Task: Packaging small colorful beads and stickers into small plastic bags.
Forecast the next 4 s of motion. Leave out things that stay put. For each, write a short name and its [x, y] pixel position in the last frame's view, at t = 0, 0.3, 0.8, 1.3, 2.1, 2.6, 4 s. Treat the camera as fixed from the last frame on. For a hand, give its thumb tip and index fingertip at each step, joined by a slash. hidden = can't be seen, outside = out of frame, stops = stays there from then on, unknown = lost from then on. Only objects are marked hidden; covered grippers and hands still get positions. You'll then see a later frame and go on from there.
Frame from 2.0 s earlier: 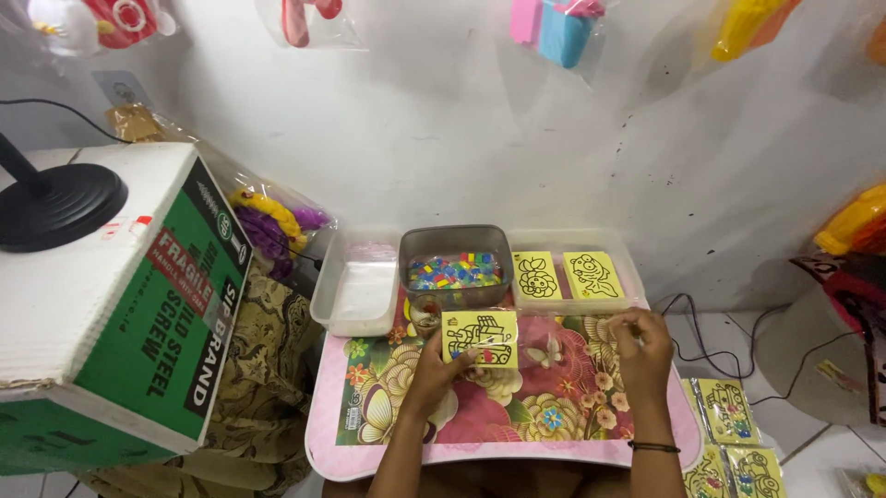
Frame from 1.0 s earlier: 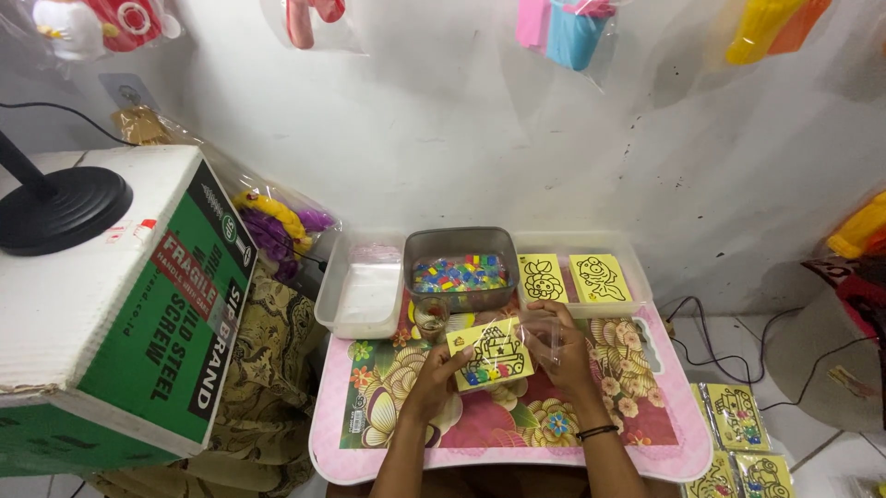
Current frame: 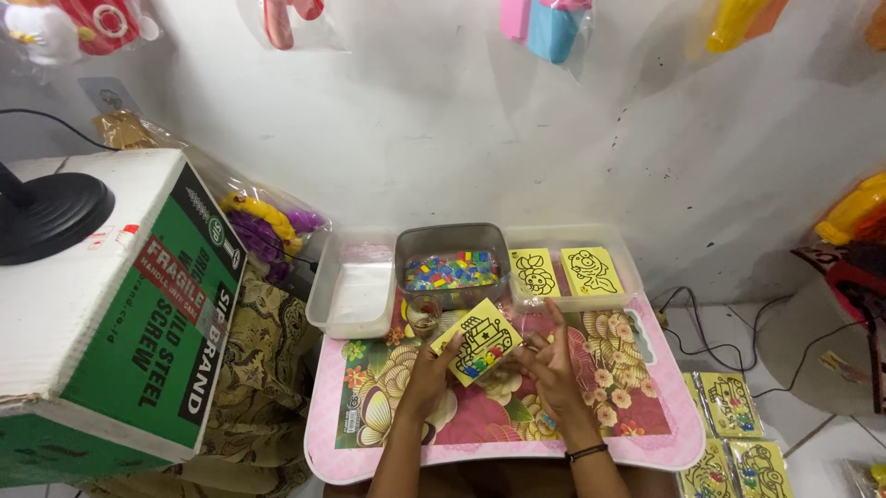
clear packet with yellow boat sticker card and beads: [476, 342] [507, 359] [502, 368] [504, 372] [504, 371] [502, 373] [504, 364]
left hand: [458, 336]/[472, 333] [468, 342]/[483, 339] [474, 348]/[477, 329] [482, 355]/[466, 311] [481, 354]/[479, 327] [471, 344]/[478, 336] [493, 365]/[481, 331]
right hand: [516, 349]/[547, 299] [529, 338]/[556, 296] [519, 345]/[538, 302] [522, 346]/[539, 303] [522, 345]/[517, 325] [521, 347]/[516, 337] [524, 338]/[521, 331]

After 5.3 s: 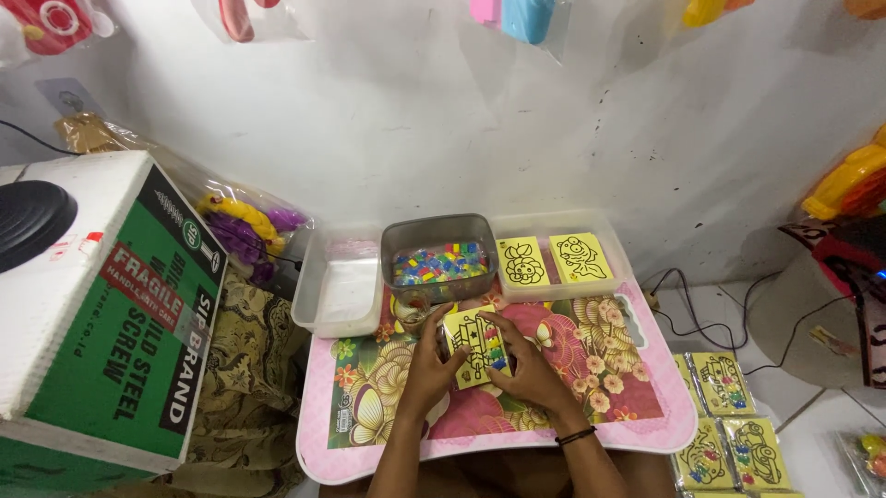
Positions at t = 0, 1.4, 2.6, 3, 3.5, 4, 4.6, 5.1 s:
clear packet with yellow boat sticker card and beads: [476, 346] [475, 344] [475, 345] [475, 343] [476, 344] [486, 356] [492, 358] [492, 366]
left hand: [471, 348]/[453, 305] [472, 350]/[448, 303] [469, 347]/[448, 302] [469, 346]/[449, 301] [470, 346]/[447, 303] [479, 355]/[459, 307] [466, 343]/[460, 322] [461, 337]/[468, 330]
right hand: [488, 373]/[482, 313] [485, 375]/[481, 312] [487, 380]/[477, 314] [492, 383]/[475, 315] [489, 376]/[480, 312] [501, 338]/[512, 298] [505, 338]/[512, 304] [501, 345]/[506, 309]

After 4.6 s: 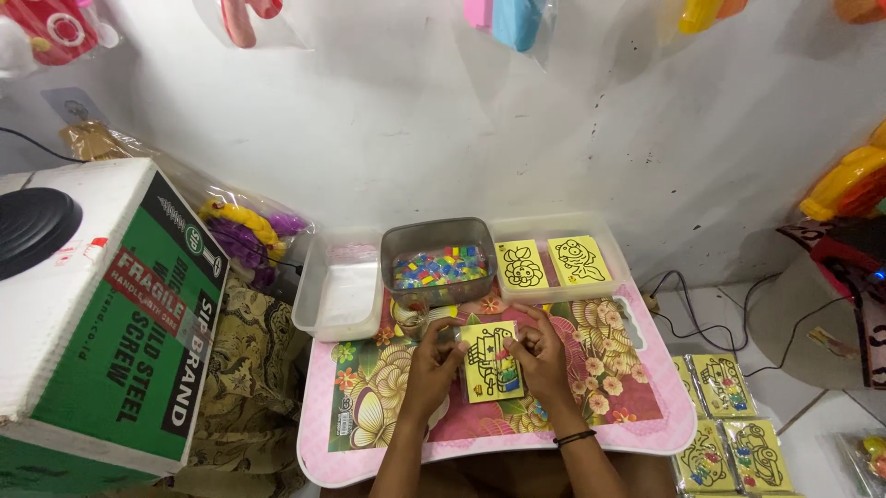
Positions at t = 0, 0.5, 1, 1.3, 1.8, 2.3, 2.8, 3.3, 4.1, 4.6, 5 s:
clear packet with yellow boat sticker card and beads: [491, 361] [492, 368] [493, 362] [508, 351] [702, 388] [850, 460] outside outside outside stops
left hand: [466, 346]/[459, 325] [461, 340]/[467, 333] [455, 332]/[462, 339] [455, 334]/[461, 326] [470, 337]/[475, 333] [466, 352]/[469, 347] [470, 353]/[471, 350] [499, 356]/[500, 354] [500, 357]/[502, 355] [508, 361]/[511, 357] [497, 373]/[501, 371]
right hand: [505, 341]/[512, 307] [501, 348]/[505, 312] [507, 338]/[518, 308] [529, 333]/[539, 306] [725, 367]/[720, 349] [879, 447]/[875, 426] outside outside outside outside [549, 356]/[546, 329]

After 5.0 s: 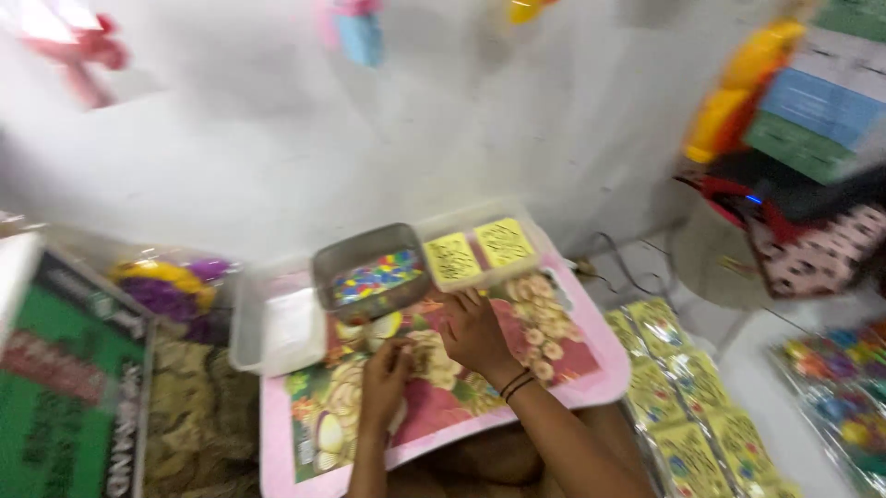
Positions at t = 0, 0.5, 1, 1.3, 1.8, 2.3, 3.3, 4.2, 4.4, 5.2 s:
empty clear plastic bag: hidden hidden hidden hidden [304, 305] [287, 264] [449, 312] [457, 341] [458, 329] [444, 329]
left hand: [409, 348]/[415, 346] [374, 352]/[369, 333] [264, 303]/[261, 286] [299, 325]/[300, 307] [309, 322]/[305, 321] [278, 290]/[277, 280] [425, 348]/[429, 334] [433, 330]/[420, 312] [430, 337]/[419, 317] [418, 335]/[422, 341]
right hand: [444, 321]/[436, 297] [416, 316]/[419, 313] [442, 315]/[445, 312] [444, 315]/[444, 313] [445, 315]/[446, 314] [446, 314]/[447, 313] [483, 284]/[463, 275] [478, 300]/[486, 270] [484, 294]/[495, 267] [463, 308]/[473, 273]

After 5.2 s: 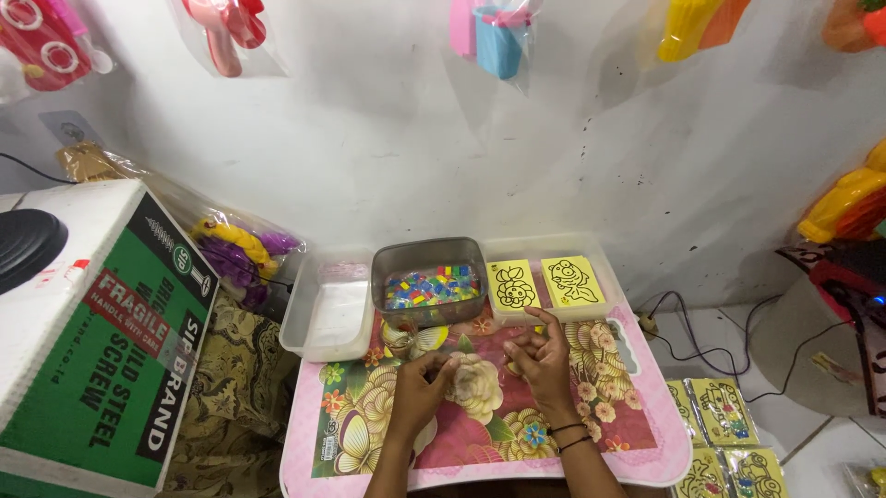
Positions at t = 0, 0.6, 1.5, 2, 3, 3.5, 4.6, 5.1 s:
right hand: [508, 345]/[525, 311] [516, 335]/[521, 328] [522, 345]/[503, 335] [521, 346]/[496, 340] [533, 344]/[505, 347] [529, 346]/[506, 345] [524, 343]/[504, 350] [535, 334]/[509, 332]

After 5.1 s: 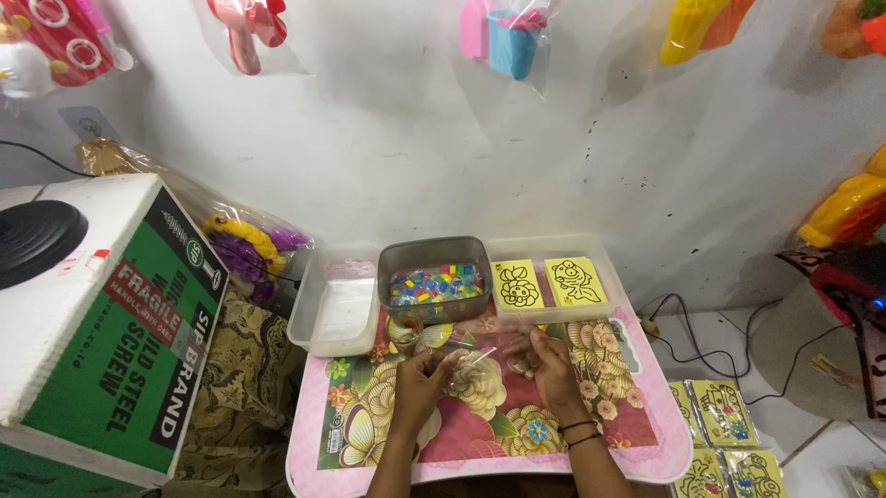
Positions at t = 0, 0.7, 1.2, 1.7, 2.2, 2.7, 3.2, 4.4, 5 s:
right hand: [535, 332]/[510, 330] [550, 333]/[528, 335] [533, 338]/[510, 340] [524, 340]/[495, 338] [520, 346]/[499, 352] [521, 342]/[494, 350] [521, 347]/[496, 349] [536, 342]/[519, 346] [536, 343]/[515, 347]

